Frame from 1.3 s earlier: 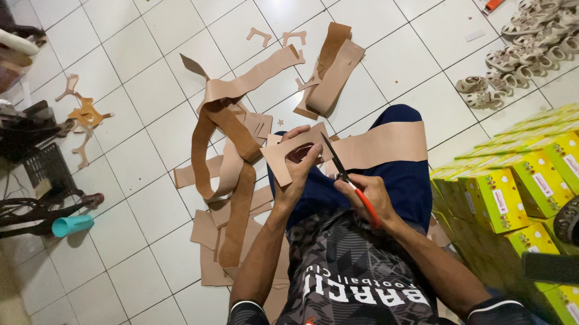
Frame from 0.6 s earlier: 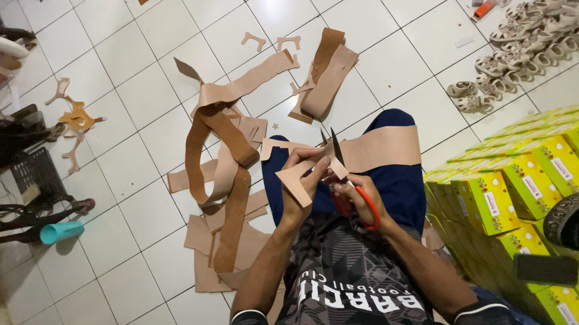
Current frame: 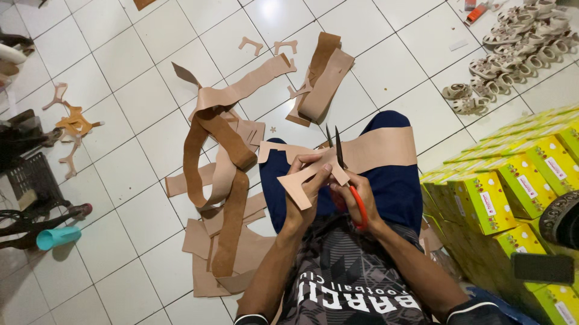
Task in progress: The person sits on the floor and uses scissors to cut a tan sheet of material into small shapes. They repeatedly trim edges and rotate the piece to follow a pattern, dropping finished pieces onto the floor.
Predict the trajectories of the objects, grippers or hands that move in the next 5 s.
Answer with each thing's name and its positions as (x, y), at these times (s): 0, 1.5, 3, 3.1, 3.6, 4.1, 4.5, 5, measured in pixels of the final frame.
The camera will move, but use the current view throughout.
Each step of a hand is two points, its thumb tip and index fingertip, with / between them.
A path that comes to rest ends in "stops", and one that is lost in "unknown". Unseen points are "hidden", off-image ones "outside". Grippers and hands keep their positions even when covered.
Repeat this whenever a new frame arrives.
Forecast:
orange-handled scissors: (346, 178) (344, 188) (343, 186) (343, 186) (349, 192) (346, 183) (342, 182) (347, 182)
tan U-shaped cutout: (309, 171) (303, 131) (317, 145) (320, 149) (324, 160) (335, 179) (336, 176) (338, 185)
left hand: (327, 167)/(322, 159) (314, 163)/(301, 135) (318, 155)/(313, 140) (324, 159)/(318, 142) (323, 158)/(310, 133) (324, 161)/(318, 147) (326, 162)/(320, 150) (332, 171)/(329, 156)
right hand: (334, 185)/(330, 185) (333, 191)/(325, 185) (335, 191)/(327, 194) (332, 189)/(331, 193) (337, 192)/(337, 203) (337, 185)/(324, 186) (331, 191)/(327, 193) (333, 187)/(330, 181)

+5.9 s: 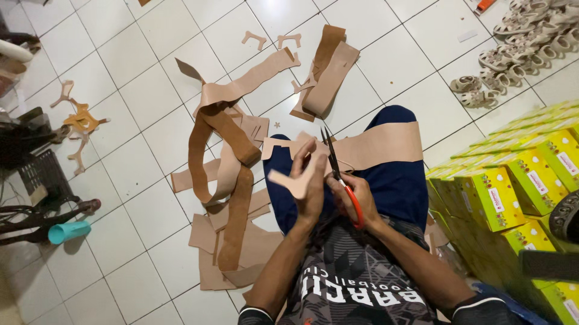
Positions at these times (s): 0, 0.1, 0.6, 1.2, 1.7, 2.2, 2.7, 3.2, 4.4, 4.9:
orange-handled scissors: (339, 177) (337, 175) (339, 175) (345, 183) (348, 180) (349, 178) (351, 182) (345, 187) (346, 178) (375, 152)
tan U-shaped cutout: (303, 176) (302, 171) (300, 170) (294, 161) (303, 165) (310, 168) (280, 92) (297, 92) stops
left hand: (326, 161)/(314, 145) (316, 156)/(310, 141) (317, 159)/(302, 142) (313, 156)/(314, 143) (323, 161)/(324, 151) (329, 158)/(329, 149) (291, 80)/(288, 78) (300, 138)/(296, 131) (325, 166)/(316, 146) (335, 175)/(323, 165)
right hand: (331, 180)/(330, 188) (331, 178)/(323, 178) (330, 177)/(322, 179) (336, 188)/(332, 189) (341, 185)/(331, 189) (342, 182)/(338, 194) (345, 182)/(339, 192) (338, 187)/(332, 196) (340, 176)/(339, 193) (359, 161)/(360, 153)

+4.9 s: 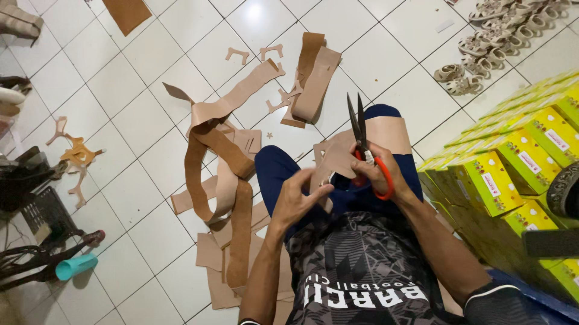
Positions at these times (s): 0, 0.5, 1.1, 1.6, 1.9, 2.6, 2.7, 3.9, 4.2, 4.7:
orange-handled scissors: (365, 152) (340, 183) (348, 184) (338, 185) (339, 185) (341, 184) (343, 184) stops
tan U-shaped cutout: hidden (276, 137) (286, 136) (316, 124) (315, 127) (323, 148) (330, 151) (326, 150) (328, 143) (325, 143)
left hand: (329, 179)/(316, 170) (304, 152)/(298, 146) (299, 155)/(287, 136) (305, 154)/(298, 132) (309, 154)/(301, 131) (311, 156)/(311, 145) (315, 159)/(315, 148) (322, 161)/(316, 152) (321, 159)/(318, 148) (326, 160)/(321, 149)
right hand: (351, 162)/(351, 154) (336, 186)/(333, 191) (338, 192)/(343, 192) (332, 190)/(325, 187) (334, 191)/(326, 188) (336, 193)/(331, 192) (334, 190)/(330, 192) (339, 192)/(332, 195) (339, 190)/(326, 186) (337, 187)/(328, 188)

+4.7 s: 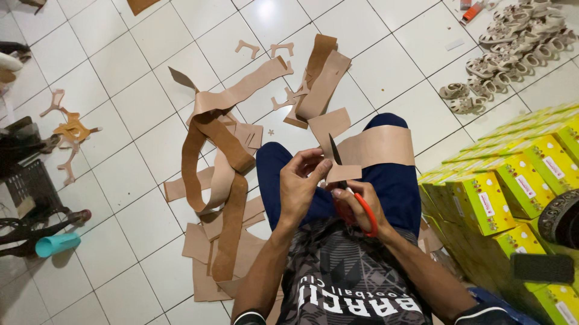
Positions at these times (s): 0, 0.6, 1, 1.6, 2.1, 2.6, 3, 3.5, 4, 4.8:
orange-handled scissors: (345, 185) (346, 185) (344, 186) (345, 185) (342, 187) (343, 187) (342, 184) (345, 181) (343, 185) (353, 173)
tan U-shaped cutout: (329, 145) (333, 156) (331, 159) (339, 176) (343, 181) (344, 170) (346, 163) (331, 166) (307, 186) (299, 175)
left hand: (329, 163)/(324, 151) (326, 164)/(322, 147) (327, 166)/(313, 139) (317, 163)/(314, 146) (318, 163)/(317, 149) (318, 165)/(315, 153) (322, 165)/(317, 155) (309, 152)/(311, 146) (309, 154)/(306, 150) (320, 165)/(312, 153)
right hand: (336, 191)/(327, 191) (334, 188)/(337, 201) (338, 188)/(339, 206) (334, 191)/(325, 189) (330, 193)/(320, 188) (337, 191)/(323, 193) (336, 189)/(331, 201) (339, 183)/(337, 198) (336, 191)/(331, 192) (337, 178)/(338, 171)

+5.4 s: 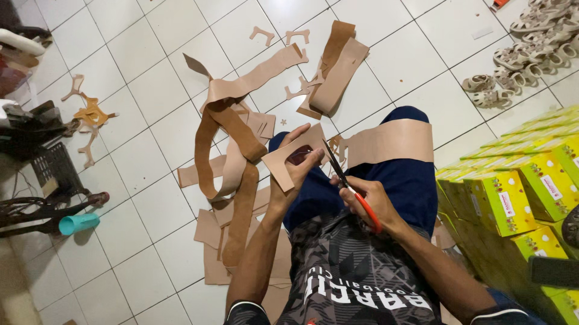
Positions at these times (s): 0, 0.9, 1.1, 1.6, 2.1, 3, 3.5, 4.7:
tan U-shaped cutout: (293, 153) (314, 168) (315, 169) (319, 169) (302, 156) (308, 125) (316, 122) (333, 146)
left hand: (320, 152)/(309, 126) (334, 161)/(332, 151) (335, 160)/(331, 150) (337, 161)/(335, 151) (330, 154)/(327, 142) (329, 156)/(319, 135) (324, 148)/(323, 134) (338, 158)/(331, 139)
right hand: (340, 189)/(333, 184) (344, 186)/(344, 194) (349, 186)/(340, 190) (346, 184)/(343, 195) (342, 182)/(337, 166) (344, 183)/(337, 181) (342, 189)/(339, 187) (346, 183)/(345, 189)

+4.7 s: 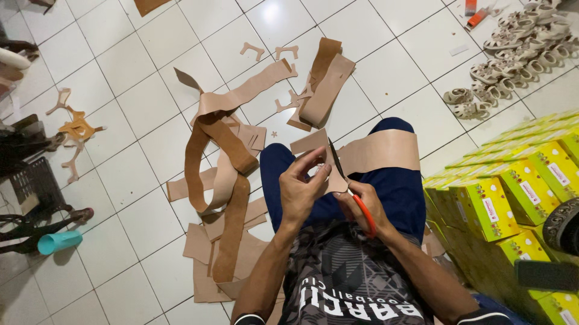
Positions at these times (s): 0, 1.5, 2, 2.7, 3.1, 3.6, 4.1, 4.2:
orange-handled scissors: (348, 189) (345, 184) (343, 188) (334, 181) (337, 186) (343, 187) stops
tan U-shaped cutout: (324, 156) (327, 187) (315, 182) (294, 179) (287, 169) (291, 171) (296, 172) (296, 173)
left hand: (329, 168)/(321, 149) (324, 170)/(313, 148) (313, 178)/(303, 158) (314, 167)/(297, 144) (309, 164)/(305, 149) (314, 166)/(310, 151) (317, 168)/(318, 157) (317, 168)/(317, 158)
right hand: (338, 192)/(336, 199) (339, 192)/(332, 177) (335, 195)/(331, 195) (325, 183)/(316, 183) (328, 191)/(320, 183) (331, 194)/(326, 185) (334, 193)/(322, 187) (335, 192)/(323, 190)

